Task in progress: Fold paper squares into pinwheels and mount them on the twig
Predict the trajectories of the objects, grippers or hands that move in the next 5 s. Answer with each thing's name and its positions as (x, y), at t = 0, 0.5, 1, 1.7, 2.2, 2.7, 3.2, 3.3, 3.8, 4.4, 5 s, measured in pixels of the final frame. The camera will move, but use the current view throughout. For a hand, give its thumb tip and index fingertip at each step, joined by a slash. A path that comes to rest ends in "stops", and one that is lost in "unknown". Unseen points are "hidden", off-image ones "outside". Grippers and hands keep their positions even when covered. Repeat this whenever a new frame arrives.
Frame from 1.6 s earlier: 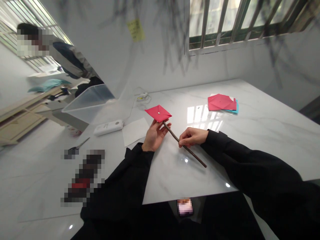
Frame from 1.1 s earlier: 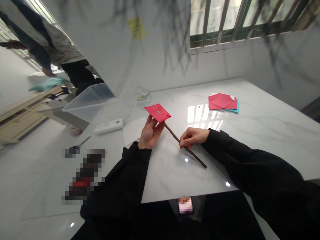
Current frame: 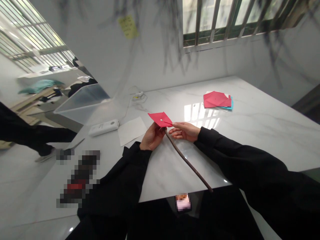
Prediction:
red paper square: (161, 120) (164, 121) (166, 120) (170, 118) (169, 121) (168, 122) (168, 123) (168, 123) (170, 124) (167, 124) (166, 125)
brown twig: (186, 160) (185, 165) (182, 166) (189, 154) stops
small metal pin: (161, 120) (165, 121) (167, 116) (169, 117) (168, 121) (168, 123) (167, 123) (167, 123) (171, 126) (173, 125) (185, 114)
left hand: (161, 118)/(161, 120) (164, 120)/(165, 120) (165, 120)/(165, 120) (159, 118)/(161, 119) (167, 123)/(166, 120) (168, 124)/(169, 121) (168, 124)/(166, 121) (167, 124)/(166, 121) (171, 125)/(170, 122) (167, 122)/(166, 120) (158, 122)/(159, 121)
right hand: (170, 124)/(169, 127) (171, 125)/(173, 125) (172, 124)/(175, 124) (176, 120)/(180, 121) (175, 122)/(178, 122) (175, 122)/(178, 123) (176, 120)/(178, 115) (179, 117)/(181, 111) (172, 128)/(173, 126) (174, 125)/(175, 125) (187, 115)/(184, 116)

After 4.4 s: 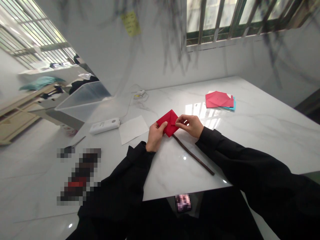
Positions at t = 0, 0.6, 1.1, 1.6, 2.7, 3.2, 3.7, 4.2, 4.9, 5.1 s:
red paper square: (169, 123) (167, 124) (165, 124) (169, 124) (172, 121) (179, 119) (169, 116) (170, 116) (171, 116) (174, 115)
small metal pin: (175, 124) (188, 113) (197, 105) stops
left hand: (169, 121)/(168, 119) (159, 121)/(160, 120) (159, 124)/(157, 117) (162, 127)/(159, 115) (165, 119)/(163, 118) (170, 123)/(164, 124) (160, 119)/(157, 112) (161, 119)/(158, 112) stops
right hand: (176, 124)/(177, 125) (188, 114)/(186, 115) (181, 115)/(180, 114) (176, 120)/(175, 117) (176, 123)/(177, 110) (185, 109)/(185, 113) (181, 118)/(184, 110) (183, 119)/(175, 114) (181, 114)/(180, 108) (181, 113)/(181, 106)

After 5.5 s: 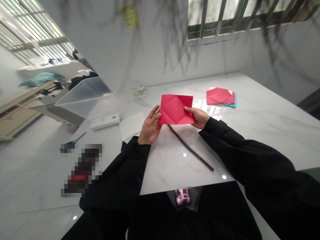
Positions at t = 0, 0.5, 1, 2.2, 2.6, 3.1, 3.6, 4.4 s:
red paper square: (177, 109) (245, 60) (217, 95) stops
white paper square: (132, 125) (132, 125) (132, 125) (151, 116) (154, 106) (169, 113) (169, 116) (167, 117)
left hand: (160, 114)/(159, 106) (158, 114)/(161, 109) (168, 119)/(169, 115) (153, 120)/(150, 107) (143, 106)/(140, 104) (159, 111)/(161, 111) (156, 109)/(165, 110) (166, 117)/(165, 112)
right hand: (184, 108)/(181, 107) (244, 78)/(247, 63) (206, 103)/(212, 97) (182, 111)/(178, 110) (177, 113)/(176, 105) (174, 117)/(177, 119) (175, 116)/(178, 120) (175, 117)/(175, 121)

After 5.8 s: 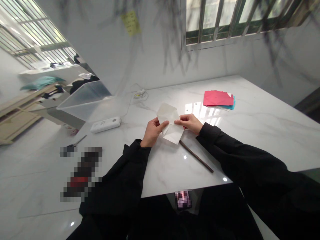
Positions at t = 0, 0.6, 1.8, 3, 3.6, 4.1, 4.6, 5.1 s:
white paper square: (170, 123) (171, 123) (171, 115) (170, 109) (169, 110) (167, 123) (167, 123) (169, 125)
left hand: (169, 122)/(169, 119) (169, 120)/(167, 116) (172, 122)/(158, 107) (164, 116)/(161, 113) (166, 117)/(162, 119) (161, 118)/(158, 117) (169, 121)/(162, 113) (173, 125)/(171, 118)

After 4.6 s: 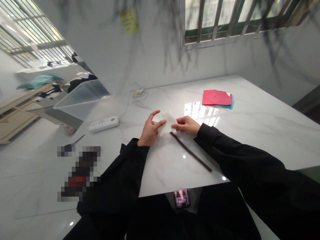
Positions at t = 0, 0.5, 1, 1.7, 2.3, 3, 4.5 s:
left hand: (167, 121)/(161, 112) (171, 124)/(169, 118) (172, 125)/(168, 117) (170, 123)/(164, 113) (168, 121)/(167, 117) (171, 123)/(169, 119) (164, 120)/(162, 118)
right hand: (171, 126)/(175, 130) (171, 120)/(173, 124) (174, 117)/(176, 119) (174, 118)/(177, 122) (173, 120)/(175, 123) (172, 121)/(175, 124) (190, 112)/(190, 110)

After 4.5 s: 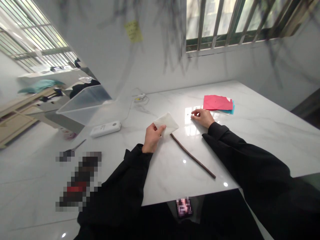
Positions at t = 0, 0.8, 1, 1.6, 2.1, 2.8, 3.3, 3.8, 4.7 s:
small metal pin: hidden (187, 116) (185, 119) (174, 123) (172, 129) hidden hidden hidden hidden
left hand: (167, 125)/(164, 123) (167, 126)/(165, 123) (168, 126)/(165, 123) (169, 128)/(167, 125) (173, 128)/(171, 126) stops
right hand: (192, 116)/(192, 114) (187, 115)/(187, 115) (184, 118)/(186, 119) (176, 122)/(176, 122) (174, 129)/(173, 128) stops

